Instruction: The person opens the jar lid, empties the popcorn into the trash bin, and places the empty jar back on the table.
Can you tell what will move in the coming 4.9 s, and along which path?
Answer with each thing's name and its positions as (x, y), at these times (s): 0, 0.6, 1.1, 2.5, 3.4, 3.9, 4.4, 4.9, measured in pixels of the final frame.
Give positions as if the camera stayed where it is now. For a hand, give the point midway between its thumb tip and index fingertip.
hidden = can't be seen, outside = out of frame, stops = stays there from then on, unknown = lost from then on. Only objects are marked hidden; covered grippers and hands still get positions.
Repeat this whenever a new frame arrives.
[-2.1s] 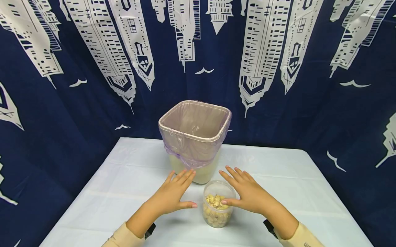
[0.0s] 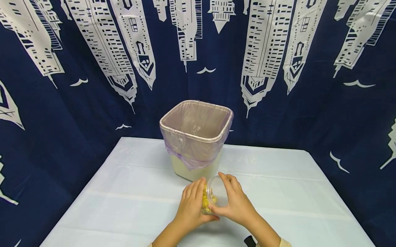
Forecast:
clear round jar lid: (218, 193) (216, 196) (216, 197) (215, 202) stops
right hand: (218, 189) (215, 193) (215, 197) (215, 201) (214, 200) (215, 200) (218, 192) (214, 200)

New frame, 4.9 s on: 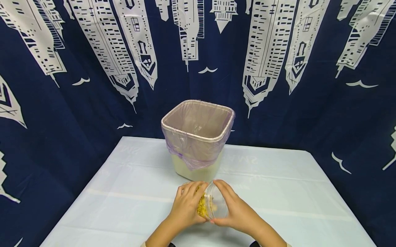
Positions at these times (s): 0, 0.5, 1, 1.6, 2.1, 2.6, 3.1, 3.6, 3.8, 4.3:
clear round jar lid: (217, 201) (219, 200) (219, 201) (228, 197) (241, 199) (244, 207) (245, 209) stops
right hand: (216, 200) (220, 194) (219, 195) (226, 195) (241, 196) (244, 206) (243, 208) (243, 183) (243, 169) (243, 144)

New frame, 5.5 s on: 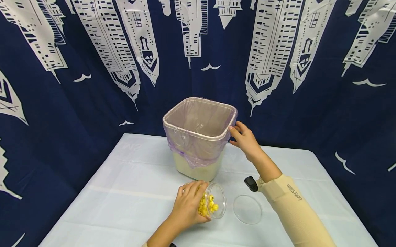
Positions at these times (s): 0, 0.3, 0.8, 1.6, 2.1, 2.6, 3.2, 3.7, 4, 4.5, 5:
clear plastic jar: (205, 200) (205, 201) (205, 200) (184, 169) (172, 147) (164, 121) (165, 110) (166, 108) (169, 105) (179, 101) (181, 101)
yellow popcorn: (207, 205) (207, 206) (206, 205) (186, 174) (173, 152) (168, 127) (173, 117) (170, 113) (177, 115) (193, 127) hidden
left hand: (213, 203) (213, 203) (212, 202) (190, 171) (178, 147) (174, 122) (180, 110) (184, 110) (186, 103) (200, 108) (201, 111)
right hand: (237, 124) (232, 125) (230, 126) stops

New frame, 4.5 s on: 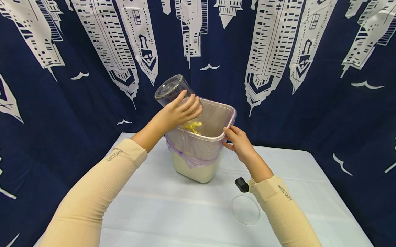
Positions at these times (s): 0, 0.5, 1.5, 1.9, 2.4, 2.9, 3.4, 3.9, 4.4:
clear plastic jar: (178, 100) (181, 101) (177, 98) (181, 100) (195, 112) (207, 128) (210, 139) (210, 153) (207, 166)
left hand: (200, 107) (201, 110) (185, 99) (187, 97) (198, 108) (210, 125) (211, 138) (212, 152) (210, 165)

